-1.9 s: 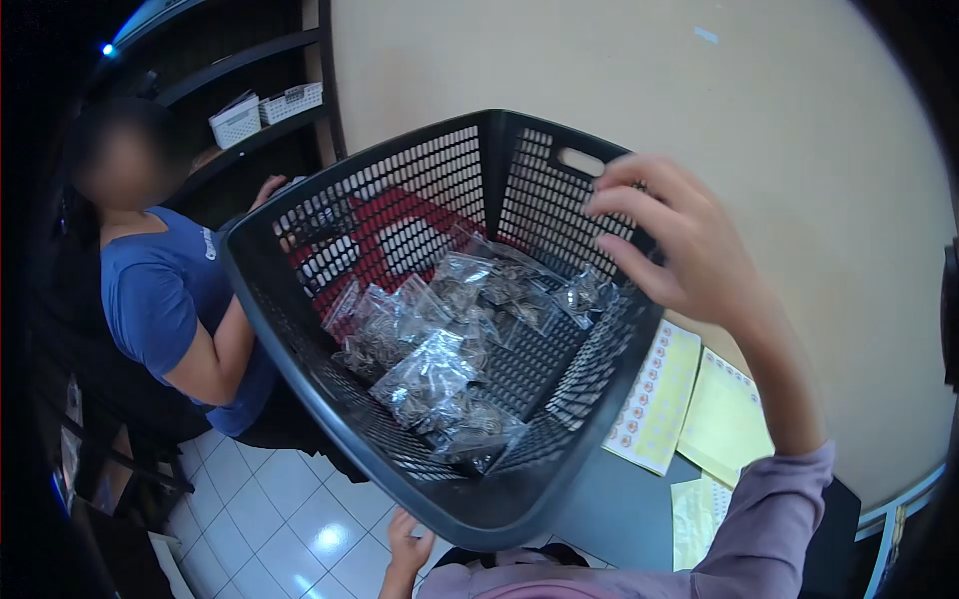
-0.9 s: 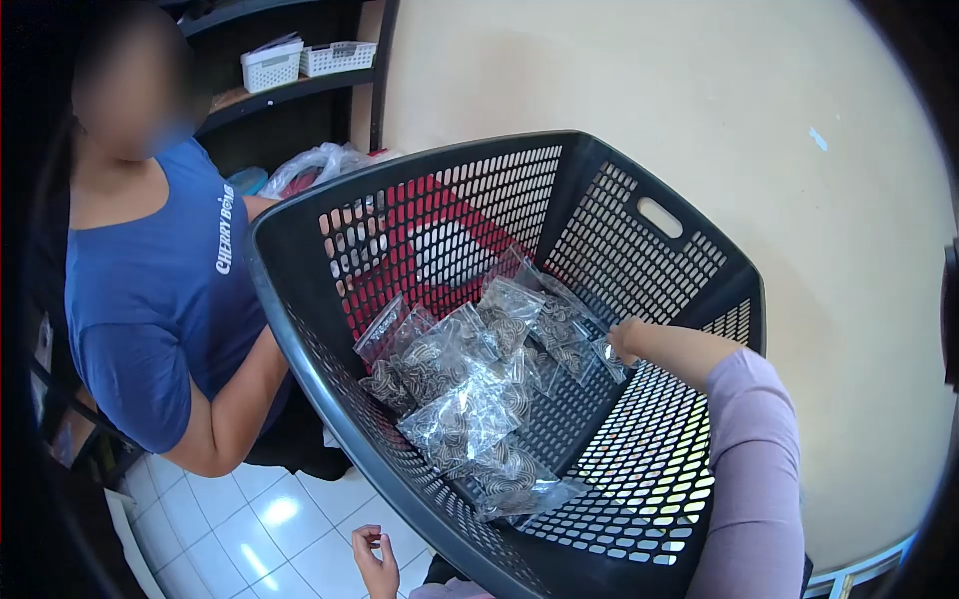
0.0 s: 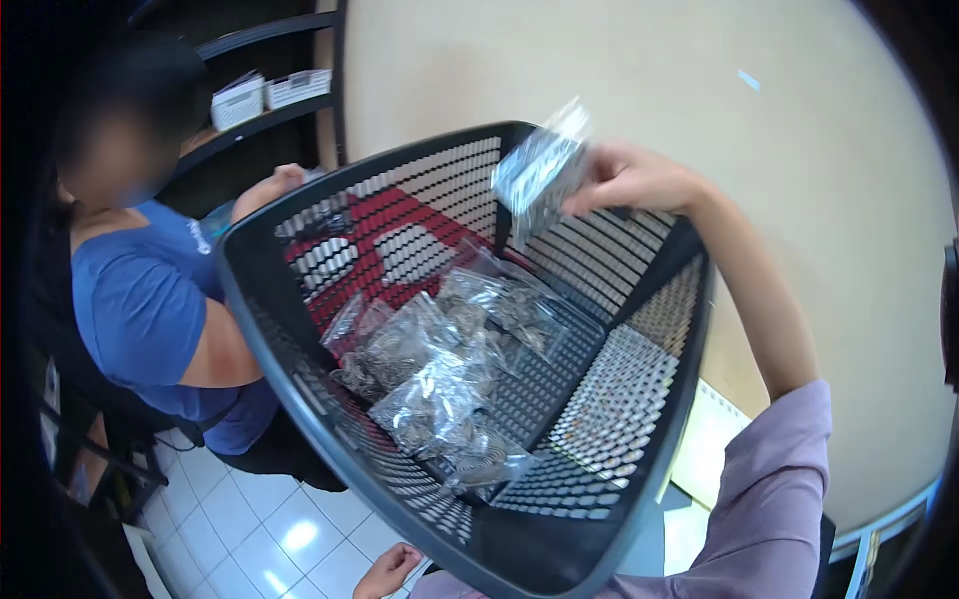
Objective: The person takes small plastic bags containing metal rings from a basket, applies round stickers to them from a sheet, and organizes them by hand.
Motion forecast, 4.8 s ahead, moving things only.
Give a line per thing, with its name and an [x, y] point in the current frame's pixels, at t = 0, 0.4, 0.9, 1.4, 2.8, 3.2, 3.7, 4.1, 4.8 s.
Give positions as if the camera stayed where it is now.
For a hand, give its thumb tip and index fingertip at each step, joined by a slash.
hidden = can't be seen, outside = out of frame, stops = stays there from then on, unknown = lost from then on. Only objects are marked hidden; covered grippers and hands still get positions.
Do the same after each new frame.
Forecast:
clear zip bag of metal rings: [539, 177] [805, 408] [747, 502] [748, 516] [743, 486] stops
left hand: [405, 554]/[406, 544] [559, 572]/[561, 563] [727, 523]/[729, 502] [761, 498]/[761, 475] [762, 472]/[768, 457] [763, 474]/[773, 452] [761, 467]/[769, 433] [761, 466]/[771, 430] [758, 457]/[768, 418]
right hand: [568, 208]/[563, 195] [793, 433]/[808, 400] [774, 501]/[778, 483] [775, 501]/[774, 495] [771, 474]/[773, 472] [771, 474]/[774, 472] [771, 473]/[775, 471] [774, 477]/[779, 476] [781, 478]/[784, 477]

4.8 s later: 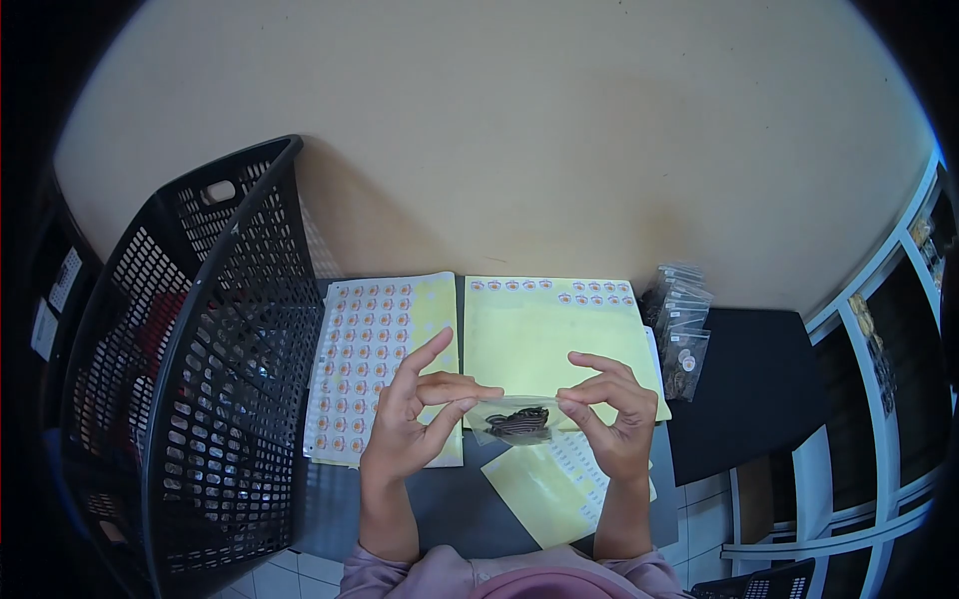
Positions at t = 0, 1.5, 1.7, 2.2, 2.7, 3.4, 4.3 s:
clear zip bag of metal rings: [520, 419] [536, 449] stops
left hand: [471, 396]/[445, 331] [560, 329]/[548, 297] [566, 324]/[550, 287] [568, 323]/[548, 286] [567, 323]/[549, 287] [561, 333]/[558, 285] [553, 331]/[559, 285]
right hand: [559, 401]/[564, 398] [573, 369]/[582, 354] [579, 324]/[588, 311] [566, 304]/[576, 290] [566, 300]/[574, 295] stops

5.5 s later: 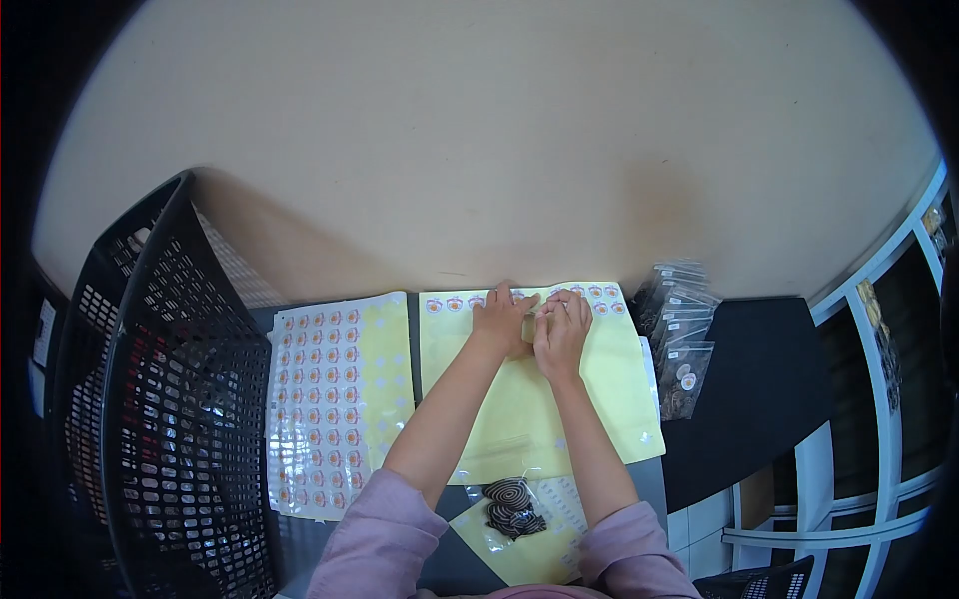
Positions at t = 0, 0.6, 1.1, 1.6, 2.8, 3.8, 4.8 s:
round white sticker with red logo: [541, 313] [543, 312] [628, 322] [547, 508] [509, 531] [505, 514] [505, 515]
left hand: [524, 353]/[533, 296] [522, 355]/[532, 298] [546, 356]/[520, 289] [474, 481]/[453, 458] [501, 532]/[495, 490] [500, 531]/[497, 497] [498, 528]/[501, 504]
right hand: [544, 317]/[546, 315] [545, 315]/[547, 313] [617, 312]/[624, 312] [556, 507]/[555, 501] [521, 533]/[525, 527] [511, 518]/[518, 514] [519, 519]/[570, 475]

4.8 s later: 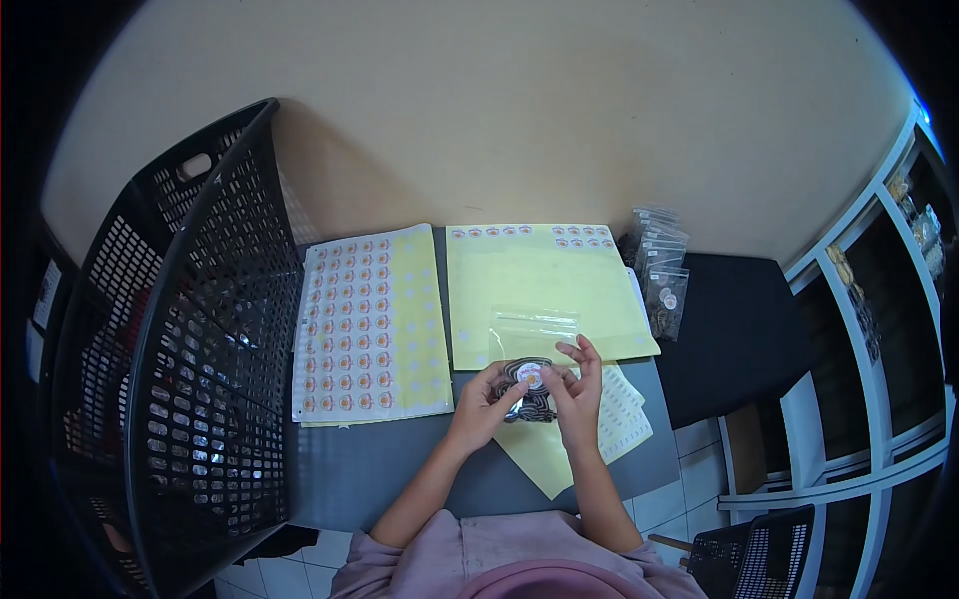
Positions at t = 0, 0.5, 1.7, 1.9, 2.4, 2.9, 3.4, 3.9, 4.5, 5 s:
clear zip bag of metal rings: [532, 371] [506, 364] [536, 386] [463, 368] [525, 398] [539, 404] [552, 408] [548, 384] stops
round white sticker with red logo: [530, 374] [513, 372] [541, 395] hidden hidden hidden [554, 407] [558, 401] hidden hidden
small white printed label: hidden hidden hidden hidden hidden [582, 441] [586, 446] [530, 378] stops
left hand: [526, 386]/[526, 369] [510, 376]/[510, 359] [534, 390]/[530, 377] [456, 357]/[478, 346] [511, 374]/[536, 378] [525, 378]/[547, 385] [553, 408]/[544, 382] [545, 405]/[541, 366] [551, 407]/[538, 361] [550, 408]/[546, 366]
right hand: [544, 370]/[582, 337] [546, 402]/[555, 383] [592, 399]/[597, 397] [621, 399]/[627, 396] [577, 448]/[598, 425] [581, 443]/[592, 431] [589, 448]/[591, 444] [537, 383]/[542, 377] [528, 379]/[536, 376] [539, 376]/[569, 366]

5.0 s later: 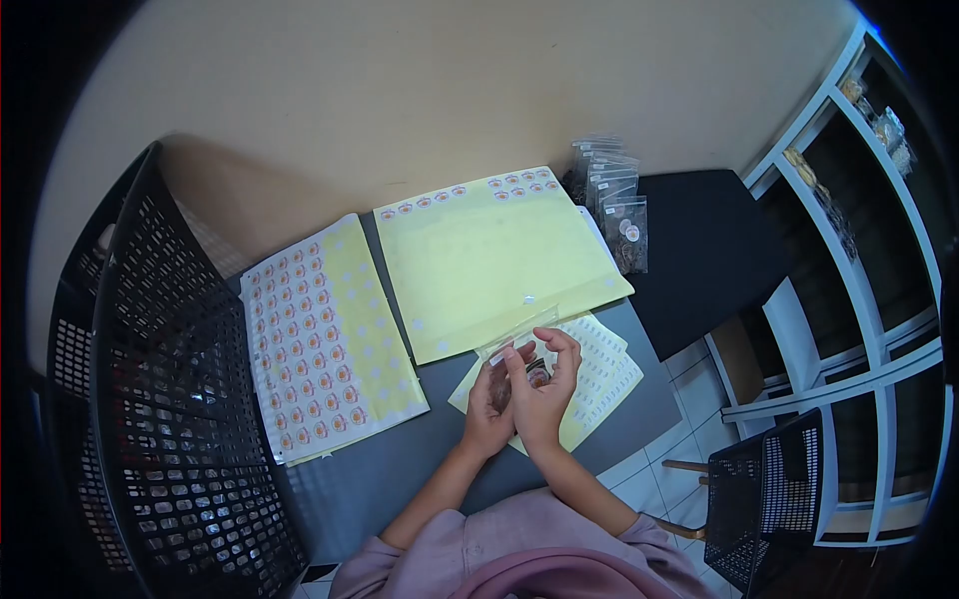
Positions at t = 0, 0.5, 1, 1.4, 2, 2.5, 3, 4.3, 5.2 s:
clear zip bag of metal rings: [521, 356] [528, 371] [688, 289] [716, 227] [638, 156] [620, 148] stops
clear zip bag of metal rings: hidden hidden hidden hidden hidden hidden hidden [210, 530] [146, 384]
round white sticker with red logo: hidden [524, 375] [652, 309] [701, 239] [631, 171] [627, 169] hidden hidden hidden
small white printed label: [498, 358] [475, 351] [641, 255] [701, 202] hidden hidden hidden hidden hidden
left hand: [528, 386]/[512, 341] [512, 375]/[487, 327] [528, 390]/[510, 343] [536, 460]/[523, 439] [528, 446]/[519, 434] [524, 451]/[513, 435] [542, 460]/[535, 442] outside [406, 581]/[400, 559]
right hand: [507, 356]/[537, 337] [534, 374]/[566, 339] [649, 333]/[659, 307] [696, 254]/[699, 249] [633, 181]/[637, 171] [637, 190]/[650, 174] [647, 88]/[653, 70] [206, 527]/[199, 498] unknown

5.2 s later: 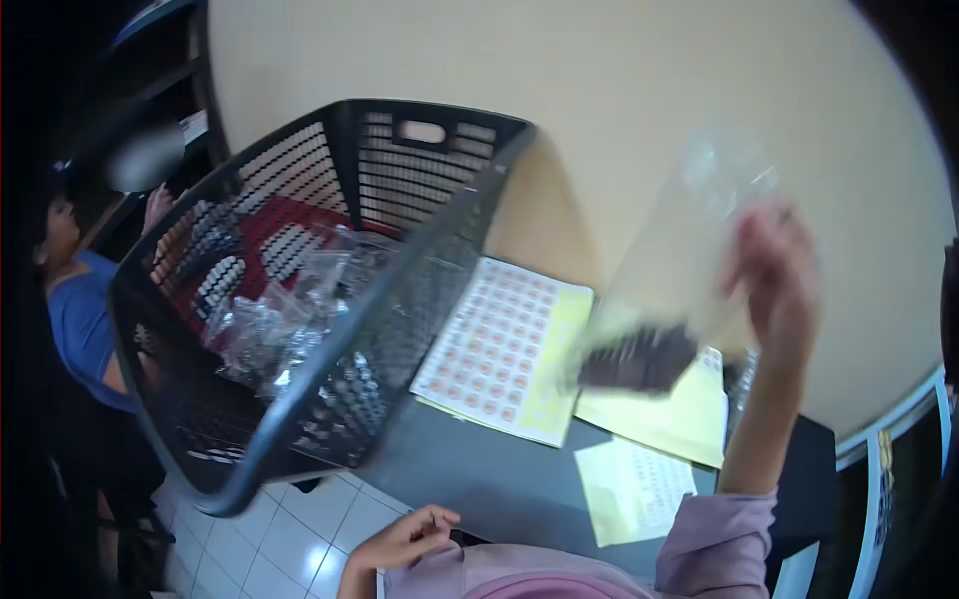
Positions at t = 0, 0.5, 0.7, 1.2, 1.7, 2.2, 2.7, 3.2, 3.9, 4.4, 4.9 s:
clear zip bag of metal rings: [667, 292] [693, 445] [695, 437] [709, 421] [707, 414] [706, 415] [702, 414] [702, 410] stops
left hand: [446, 540]/[454, 522] [702, 429]/[699, 390] [696, 419]/[694, 390] [708, 410]/[708, 372] unknown
right hand: [763, 216]/[740, 214] [722, 422]/[718, 418] [719, 416]/[721, 408] [719, 412]/[724, 409] [716, 405]/[722, 402] [710, 409]/[718, 405] [707, 404]/[716, 401] [712, 398]/[715, 395] [722, 394]/[716, 386] [732, 389]/[726, 383] [708, 395]/[726, 376]

